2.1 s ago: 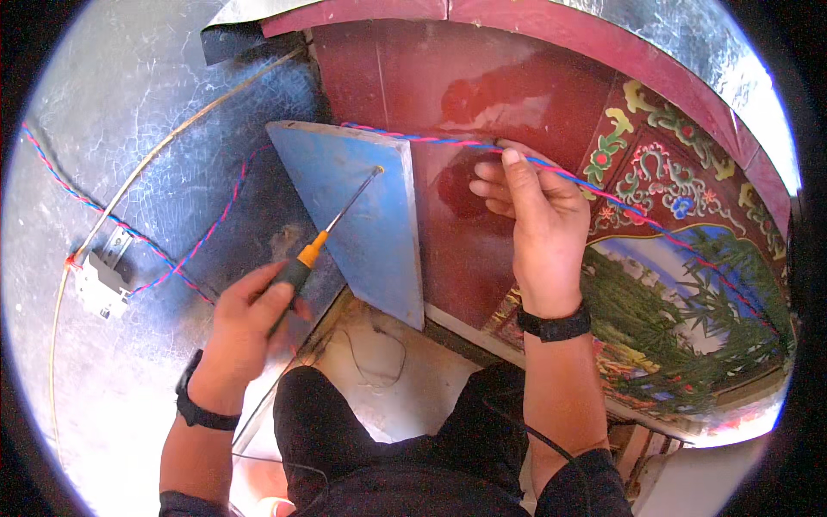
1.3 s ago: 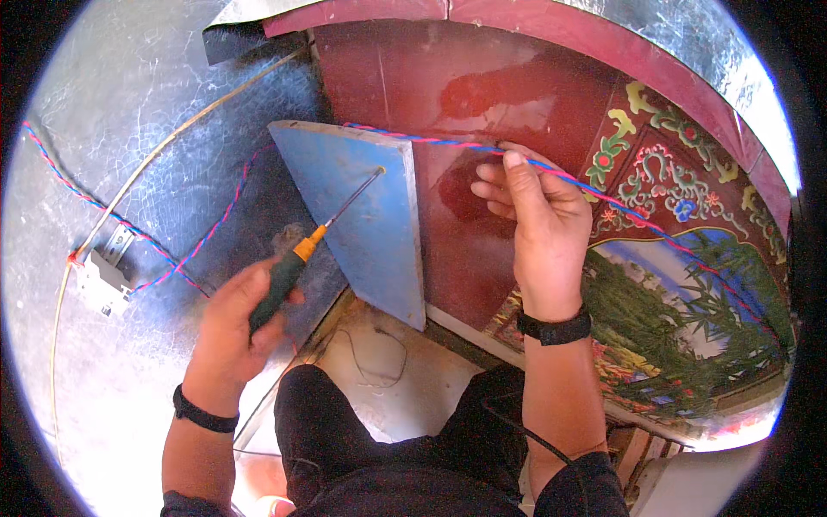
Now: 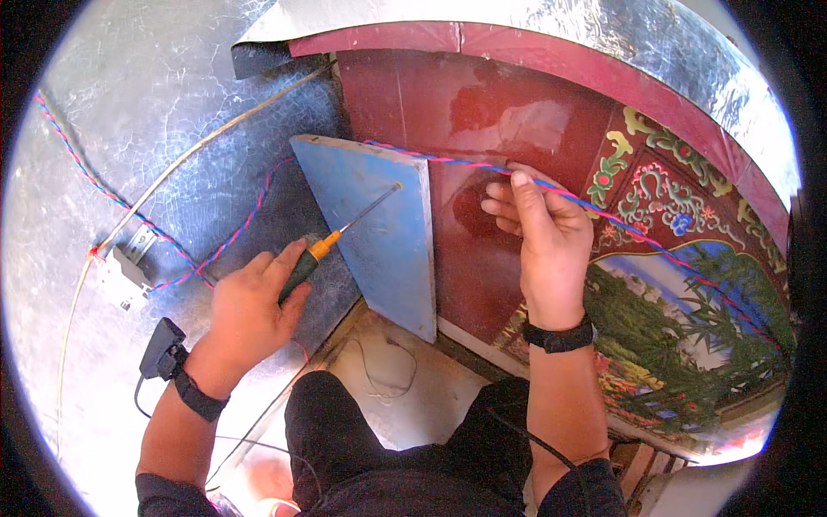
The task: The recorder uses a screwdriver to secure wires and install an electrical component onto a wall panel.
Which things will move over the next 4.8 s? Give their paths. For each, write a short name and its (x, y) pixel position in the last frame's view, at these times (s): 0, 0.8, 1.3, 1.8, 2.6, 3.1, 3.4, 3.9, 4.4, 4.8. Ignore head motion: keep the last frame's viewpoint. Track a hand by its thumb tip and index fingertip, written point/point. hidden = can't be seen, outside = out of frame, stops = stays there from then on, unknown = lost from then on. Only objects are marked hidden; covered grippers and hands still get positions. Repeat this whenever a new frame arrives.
screwdriver with green and orange handle: (327, 243) (340, 256) (332, 248) (333, 289) (373, 334) (398, 359) (405, 370) (397, 370) stops
twisted red and blue wire: (552, 187) (555, 187) (555, 187) (552, 182) (509, 194) stops
left hand: (309, 289)/(299, 244) (318, 305)/(322, 282) (309, 289)/(308, 269) (320, 324)/(316, 298) (363, 355)/(366, 351) (380, 374)/(386, 375) (381, 388)/(392, 394) (371, 388)/(384, 394) (373, 387)/(385, 394) (372, 383)/(376, 388)
right hand: (522, 177)/(508, 173) (524, 175)/(508, 172) (524, 173)/(508, 171) (527, 171)/(510, 176) (407, 311)/(406, 315) (412, 328)/(410, 332) (415, 344)/(416, 345) (408, 346)/(407, 346) stops

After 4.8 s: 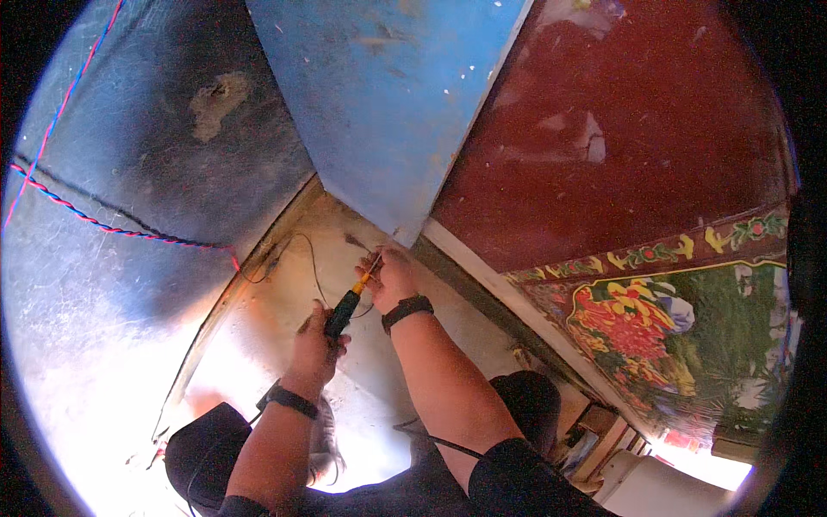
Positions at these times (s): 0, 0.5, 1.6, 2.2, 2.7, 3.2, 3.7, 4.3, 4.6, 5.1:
left hand: (323, 306)/(329, 311) (331, 307)/(324, 306) (334, 321)/(336, 323) (325, 310)/(330, 316) (319, 308)/(331, 320) (321, 307)/(329, 313) (326, 308)/(326, 309) stops
right hand: (384, 248)/(375, 251) (334, 291)/(336, 298) (349, 291)/(347, 285) (350, 291)/(346, 288) (349, 290)/(349, 291) (346, 286)/(346, 286) (349, 283)/(348, 282) (352, 281)/(349, 281) (353, 276)/(348, 276) (364, 273)/(358, 273)

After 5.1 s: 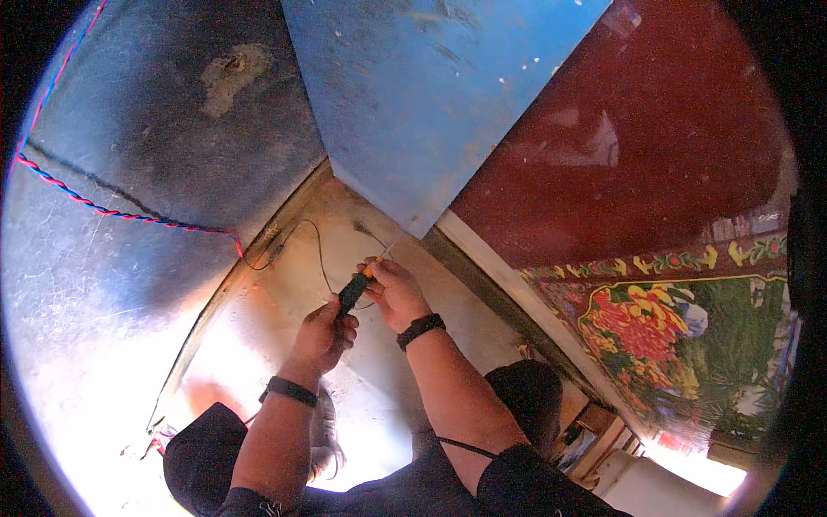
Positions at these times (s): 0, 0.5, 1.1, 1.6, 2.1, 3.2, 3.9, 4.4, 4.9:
screwdriver with green and orange handle: (368, 271) (365, 268) (369, 269) (372, 269) (369, 267) (351, 276) (275, 351) hidden hidden
thin black cable with plug: (322, 266) (322, 266) (322, 266) (322, 266) (322, 266) (339, 285) (342, 380) outside hidden
left hand: (336, 299)/(346, 309) (327, 291)/(350, 303) (337, 297)/(348, 301) (345, 299)/(353, 302) (350, 302)/(340, 291) (359, 307)/(372, 312) (295, 495)/(296, 441) unknown
right hand: (372, 262)/(366, 262) (375, 257)/(366, 258) (380, 254)/(372, 255) (386, 252)/(377, 254) (385, 252)/(375, 254) (404, 278)/(403, 281) (431, 399)/(423, 400) outside unknown

